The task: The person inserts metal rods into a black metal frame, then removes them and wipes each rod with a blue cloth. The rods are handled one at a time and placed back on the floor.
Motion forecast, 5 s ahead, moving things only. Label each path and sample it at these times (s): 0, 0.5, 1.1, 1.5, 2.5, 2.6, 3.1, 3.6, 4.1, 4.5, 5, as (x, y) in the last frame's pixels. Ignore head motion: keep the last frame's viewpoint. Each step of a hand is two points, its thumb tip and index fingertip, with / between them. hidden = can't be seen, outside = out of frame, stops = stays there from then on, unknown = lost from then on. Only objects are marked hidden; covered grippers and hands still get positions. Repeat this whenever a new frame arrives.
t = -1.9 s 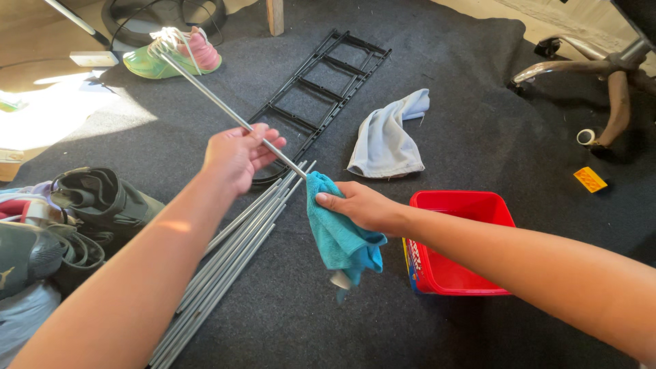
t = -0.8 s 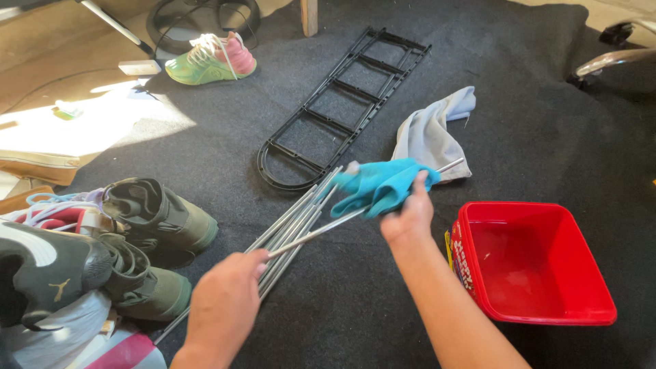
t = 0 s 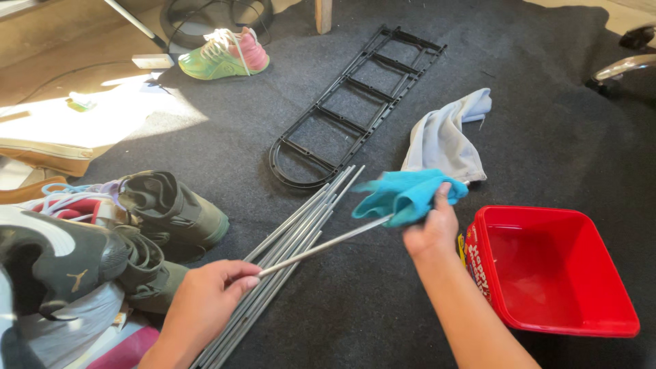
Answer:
silver metal rod: (354, 233) (326, 239) (186, 213) (347, 229) (299, 240) (318, 239) (331, 250) (321, 243) (361, 233) (360, 222) (367, 228)
blue cloth: (408, 196) (427, 206) (341, 287) (355, 231) (401, 218) (375, 221) (362, 227) (393, 211) (403, 210) (415, 203) (401, 209)
left hand: (257, 278)/(258, 266) (229, 268)/(233, 259) (255, 229)/(273, 231) (320, 263)/(323, 241) (277, 251)/(278, 247) (285, 250)/(289, 247) (309, 265)/(308, 266) (294, 259)/(292, 255) (300, 264)/(300, 252) (288, 249)/(290, 241) (311, 258)/(310, 251)
right hand: (443, 183)/(421, 175) (464, 196)/(444, 186) (351, 239)/(338, 250) (392, 205)/(361, 205) (426, 206)/(406, 199) (413, 206)/(394, 201) (398, 207)/(383, 202) (420, 200)/(401, 194) (434, 199)/(413, 190) (445, 193)/(423, 183) (432, 195)/(412, 187)

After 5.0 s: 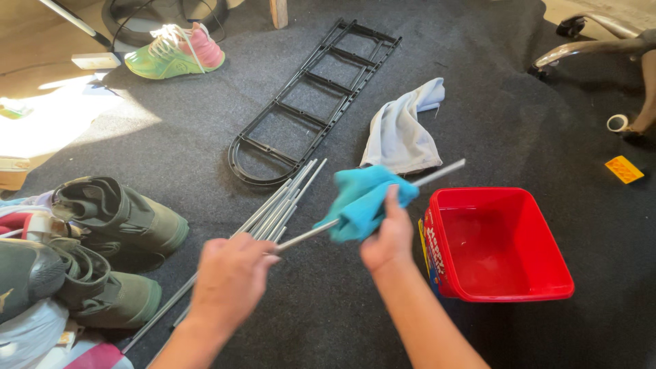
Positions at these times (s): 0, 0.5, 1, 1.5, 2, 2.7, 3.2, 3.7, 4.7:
silver metal rod: (333, 222) (266, 220) (175, 188) (183, 179) (226, 208) (337, 237) (342, 228) (359, 217) (365, 198)
blue cloth: (367, 202) (296, 288) (319, 290) (317, 294) (345, 228) (351, 206) (371, 193) (368, 196) (345, 212)
left hand: (277, 257)/(276, 250) (265, 202)/(275, 199) (195, 191)/(202, 182) (210, 196)/(208, 174) (230, 203)/(220, 185) (307, 273)/(307, 260) (289, 271)/(300, 276) (302, 267)/(308, 276) (304, 268)/(300, 288)
right hand: (395, 187)/(377, 180) (284, 257)/(277, 265) (298, 270)/(301, 274) (301, 267)/(293, 274) (372, 191)/(348, 199) (391, 170)/(368, 170) (414, 164)/(382, 160) (408, 171)/(374, 167) (387, 178)/(363, 175)

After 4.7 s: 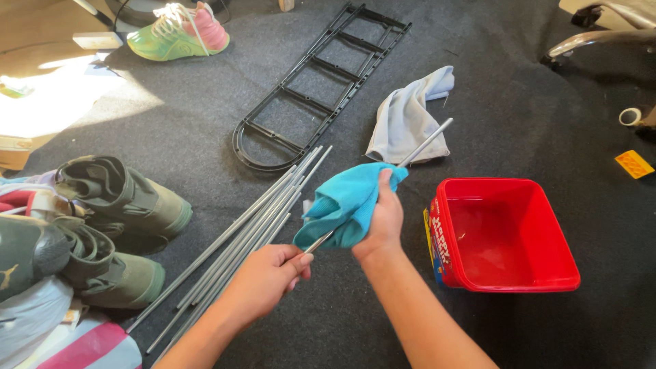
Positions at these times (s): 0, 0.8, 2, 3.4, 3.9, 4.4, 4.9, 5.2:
silver metal rod: (369, 191) (322, 159) (271, 219) (354, 183) (359, 208) (377, 180) (249, 192) (187, 192)
blue cloth: (348, 205) (320, 222) (380, 183) (430, 165) (411, 168) (348, 207) (281, 221) (294, 238)
left hand: (307, 260)/(303, 280) (260, 195)/(261, 180) (248, 231)/(256, 219) (282, 288)/(292, 280) (282, 275)/(281, 265) (311, 274)/(323, 275) (230, 173)/(243, 173) (150, 164)/(166, 171)
right hand: (392, 171)/(368, 168) (319, 191)/(310, 200) (428, 150)/(389, 140) (478, 147)/(439, 133) (456, 138)/(426, 147) (393, 159)/(369, 174) (268, 228)/(273, 219) (285, 250)/(300, 239)

